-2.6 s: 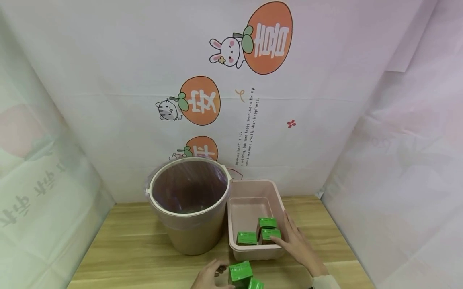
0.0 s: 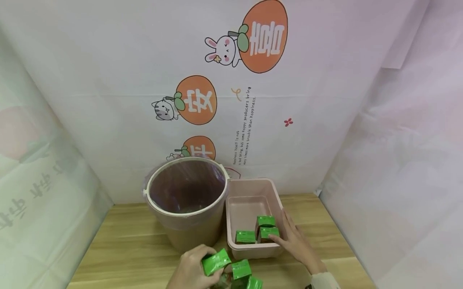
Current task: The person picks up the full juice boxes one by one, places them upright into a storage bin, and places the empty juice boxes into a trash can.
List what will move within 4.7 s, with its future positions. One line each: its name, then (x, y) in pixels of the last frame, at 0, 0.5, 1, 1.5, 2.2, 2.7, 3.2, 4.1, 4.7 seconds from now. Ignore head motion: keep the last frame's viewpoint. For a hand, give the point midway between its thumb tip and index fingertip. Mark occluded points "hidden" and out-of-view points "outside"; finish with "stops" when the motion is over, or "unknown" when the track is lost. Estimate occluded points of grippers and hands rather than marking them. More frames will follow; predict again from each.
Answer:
green juice box: (218, 266) (224, 236) (238, 220) (248, 210) (252, 209) (254, 212) (249, 218) (249, 222) (250, 222)
left hand: (224, 264) (230, 233) (244, 215) (253, 205) (255, 209) (256, 212) (250, 217) (251, 223) (254, 224)

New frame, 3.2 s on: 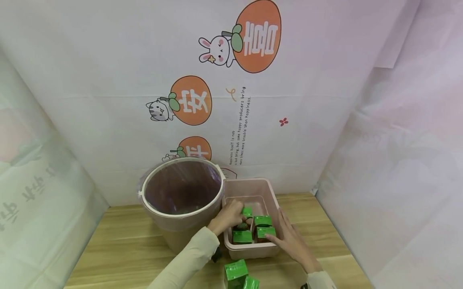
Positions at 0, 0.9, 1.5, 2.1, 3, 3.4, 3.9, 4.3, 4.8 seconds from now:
left hand: (247, 217) (247, 223) (250, 224) (247, 217) (242, 228) (238, 229) (220, 218) (192, 200) (174, 193)

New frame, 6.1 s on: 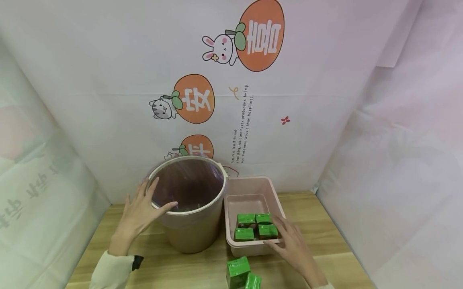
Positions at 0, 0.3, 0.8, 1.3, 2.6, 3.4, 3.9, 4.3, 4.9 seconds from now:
green juice box: (238, 271) (238, 271) (238, 271) (236, 272) (233, 267) (228, 222) (222, 196) (213, 179) (204, 182)
right hand: (272, 228) (265, 238) (245, 258) (240, 262) (236, 259) (235, 211) (230, 183) (221, 166) (208, 167)

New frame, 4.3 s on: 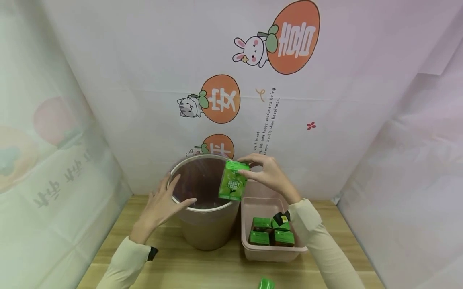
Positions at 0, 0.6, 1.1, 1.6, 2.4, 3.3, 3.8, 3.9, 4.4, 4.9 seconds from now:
green juice box: (234, 180) (224, 182) (220, 201) stops
right hand: (243, 167) (229, 167) (233, 169) (237, 183) (253, 224) (264, 277) (264, 285) stops

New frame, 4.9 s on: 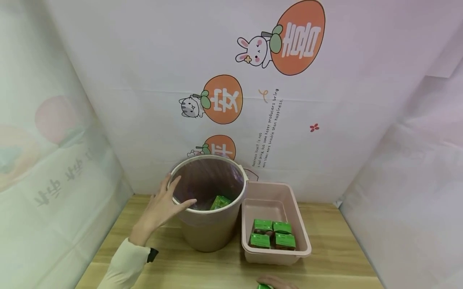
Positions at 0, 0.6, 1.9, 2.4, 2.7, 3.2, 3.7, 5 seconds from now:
green juice box with straw: (265, 287) (261, 286) (255, 234) (248, 207) (243, 200) (240, 187) (226, 177) (217, 204)
right hand: (263, 288) (266, 285) (267, 224) (260, 199) (254, 190) (251, 178) (236, 168) (237, 168)

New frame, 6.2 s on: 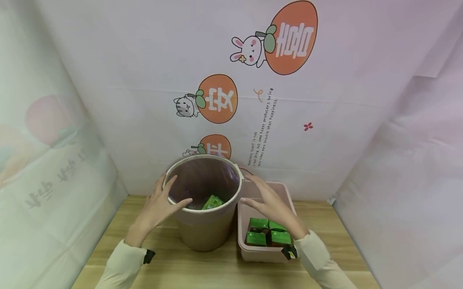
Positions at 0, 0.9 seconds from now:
right hand: (248, 187) (266, 205)

